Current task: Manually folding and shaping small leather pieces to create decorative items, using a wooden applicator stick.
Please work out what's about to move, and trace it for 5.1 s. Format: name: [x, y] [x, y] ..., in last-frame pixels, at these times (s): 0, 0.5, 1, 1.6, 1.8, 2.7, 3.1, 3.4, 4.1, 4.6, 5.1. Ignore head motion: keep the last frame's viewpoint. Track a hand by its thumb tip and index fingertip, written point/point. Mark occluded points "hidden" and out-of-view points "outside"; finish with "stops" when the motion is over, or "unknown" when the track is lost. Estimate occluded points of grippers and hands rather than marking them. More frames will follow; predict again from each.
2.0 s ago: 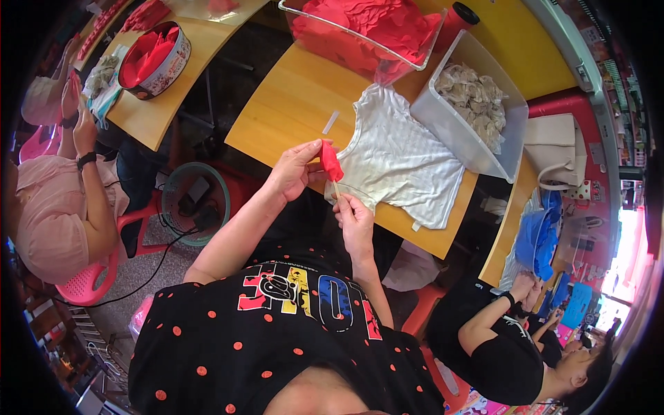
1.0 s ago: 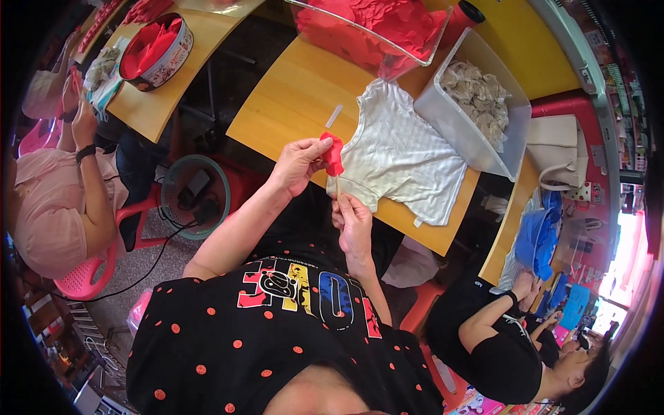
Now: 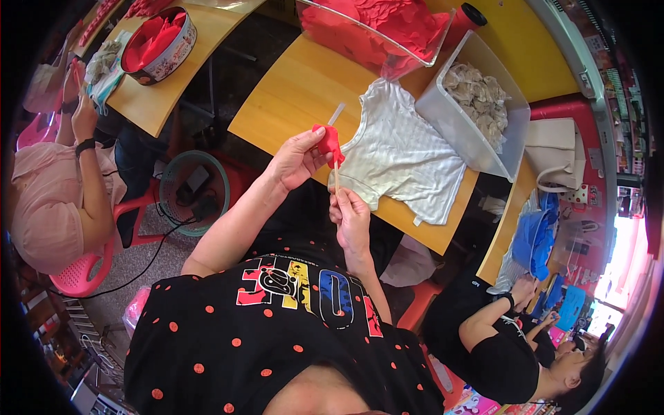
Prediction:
red leather pouch piece: [330, 145] [323, 149] [325, 151] [333, 147] [330, 146] [334, 150] [336, 160] [333, 160] [330, 162] [326, 159] [322, 158]
wooden applicator stick: [336, 176] [334, 179] [337, 182] [338, 179] [338, 178] [348, 178] [346, 186] [345, 187] [343, 187] [340, 187] [341, 182]
left hand: [318, 129]/[327, 131] [321, 135]/[328, 138] [326, 137]/[334, 141] [322, 125]/[335, 131] [321, 125]/[332, 130] [325, 132]/[333, 134] [330, 143]/[340, 147] [330, 146]/[337, 151] [329, 151]/[336, 156] [322, 135]/[336, 142] [318, 135]/[327, 145]
right hand: [340, 192]/[332, 189] [339, 192]/[329, 190] [340, 192]/[331, 188] [341, 190]/[332, 186] [341, 189]/[332, 186] [352, 191]/[344, 187] [351, 198]/[343, 194] [352, 199]/[344, 195] [349, 196]/[340, 193] [345, 197]/[335, 194] [347, 191]/[343, 185]

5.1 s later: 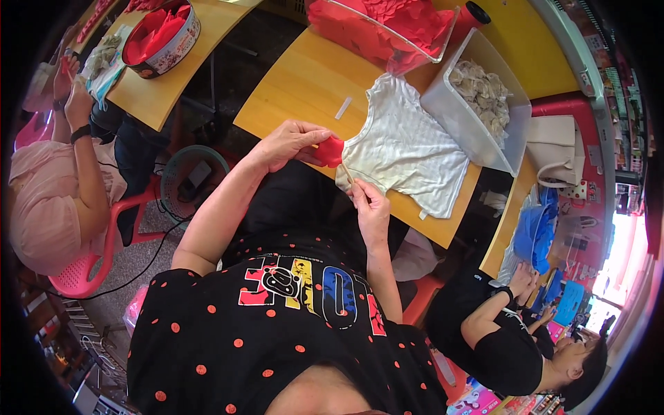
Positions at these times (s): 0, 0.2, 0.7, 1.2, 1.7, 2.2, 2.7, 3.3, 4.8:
red leather pouch piece: [330, 151] [329, 148] [332, 145] [332, 148] [346, 143] [333, 146] [322, 152] [326, 152] [342, 160]
wooden applicator stick: [349, 176] [346, 177] [339, 174] [340, 177] [358, 167] [347, 170] [342, 170] [338, 172] [374, 144]
left hand: [327, 129]/[335, 139] [320, 124]/[329, 132] [326, 122]/[335, 126] [324, 126]/[334, 133] [342, 179]/[346, 171] [334, 136]/[340, 123] [326, 133]/[329, 134] [321, 126]/[327, 129] [339, 130]/[342, 137]
right hand: [355, 186]/[350, 180] [352, 189]/[345, 184] [344, 188]/[336, 183] [345, 190]/[335, 186] [362, 183]/[354, 180] [356, 187]/[352, 182] [350, 187]/[343, 182] [344, 187]/[335, 185] [362, 159]/[365, 155]

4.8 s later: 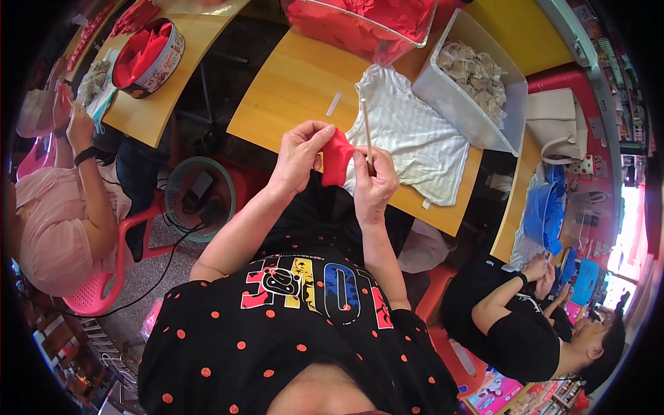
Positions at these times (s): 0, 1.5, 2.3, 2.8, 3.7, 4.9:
red leather pouch piece: [336, 157] [340, 159] [328, 131] [325, 133] [330, 146] [321, 133]
wooden applicator stick: [367, 137] [374, 134] [358, 157] [353, 165] [346, 172] [340, 164]
left hand: [330, 126]/[334, 133] [336, 136]/[342, 140] [321, 115]/[332, 118] [321, 119]/[328, 121] [326, 128]/[339, 136] [310, 110]/[325, 114]
right hand: [356, 153]/[359, 149] [357, 155]/[358, 152] [373, 184]/[372, 173] [368, 186]/[368, 174] [352, 182]/[347, 171] [343, 179]/[336, 170]

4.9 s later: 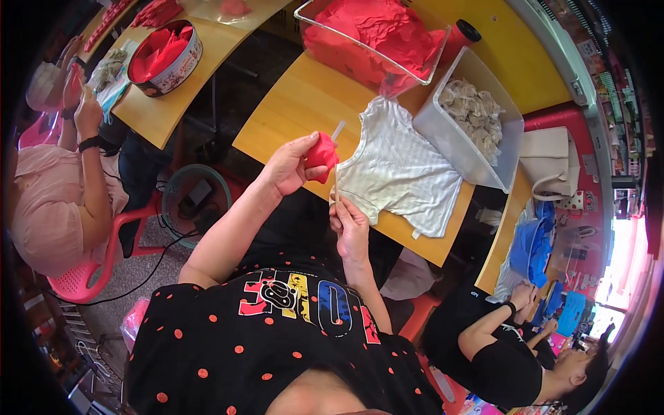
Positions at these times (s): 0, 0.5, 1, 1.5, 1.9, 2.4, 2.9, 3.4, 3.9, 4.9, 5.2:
red leather pouch piece: [322, 157] [325, 151] [319, 171] [296, 167] [293, 163] [305, 165] [327, 152] [330, 165] [336, 169] [334, 170] [337, 174]
wooden applicator stick: [336, 188] [372, 166] [402, 179] stops
beige filling sachet: hidden hidden hidden hidden [473, 117] [471, 123] [455, 147] [355, 187] [355, 193] [345, 199] [345, 202]
left hand: [314, 133]/[327, 139] [318, 131]/[329, 135] [318, 158]/[325, 160] [291, 154]/[299, 157] [287, 151]/[295, 153] [297, 151]/[308, 153] [315, 133]/[333, 140] [322, 149]/[334, 154] [338, 162]/[343, 164] [340, 180]/[341, 178] [341, 183]/[340, 181]
right hand: [338, 203]/[332, 194] [376, 192]/[372, 184] [474, 142]/[474, 135] [469, 88]/[472, 91] [481, 108]/[481, 107] [465, 123]/[477, 132] [467, 133]/[455, 129] [350, 181]/[351, 169] [350, 181]/[354, 174] [359, 186]/[359, 177] [345, 195]/[349, 185]

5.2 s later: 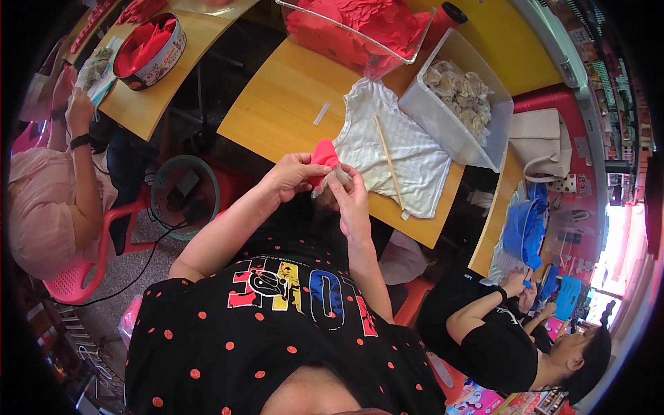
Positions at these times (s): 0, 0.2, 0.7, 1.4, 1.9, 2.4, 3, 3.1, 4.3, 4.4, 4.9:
red leather pouch piece: [324, 158] [324, 160] [323, 162] [324, 161] [327, 169] [330, 170] [339, 165] [341, 165] [339, 170] [339, 166] [333, 164]
beige filling sachet: [332, 186] [336, 188] [327, 189] [327, 189] [332, 189] [333, 193] [335, 188] [336, 188] [359, 178] [362, 175] [352, 183]
left hand: [328, 166]/[327, 164] [330, 167]/[329, 166] [333, 172]/[332, 179] [330, 166]/[334, 171] [334, 183]/[337, 180] [334, 185]/[333, 168] [330, 178]/[328, 172] [331, 177]/[330, 171] [344, 187]/[352, 165] [341, 169]/[350, 160] [331, 148]/[346, 150]
right hand: [332, 178]/[336, 168] [338, 178]/[341, 171] [334, 180]/[334, 171] [334, 180]/[333, 170] [336, 179]/[341, 177] [334, 177]/[333, 172] [344, 172]/[344, 167] [345, 172]/[345, 168] [362, 169]/[360, 168] [354, 173]/[356, 169] [345, 179]/[345, 172]

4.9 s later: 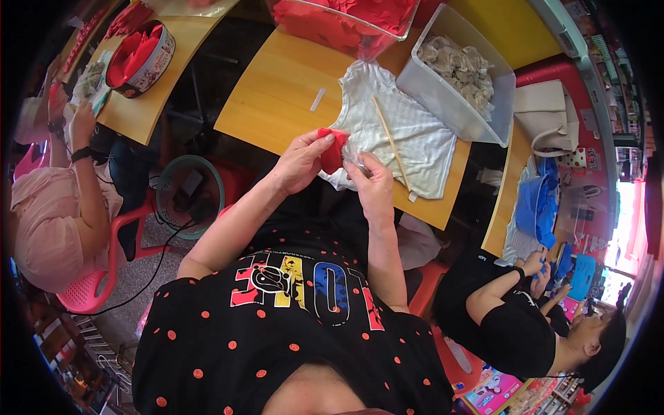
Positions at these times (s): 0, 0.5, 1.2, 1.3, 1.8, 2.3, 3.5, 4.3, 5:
beige filling sachet: [354, 167] [344, 171] [341, 168] [343, 168] [346, 169] [344, 172] [339, 166] [351, 163] [341, 164]
left hand: [329, 133]/[344, 134] [335, 150]/[351, 156] [326, 140]/[338, 138] [329, 144]/[338, 140] [329, 149]/[337, 152] [327, 148]/[339, 151] [325, 142]/[340, 146] [333, 157]/[338, 154] [330, 148]/[340, 146]

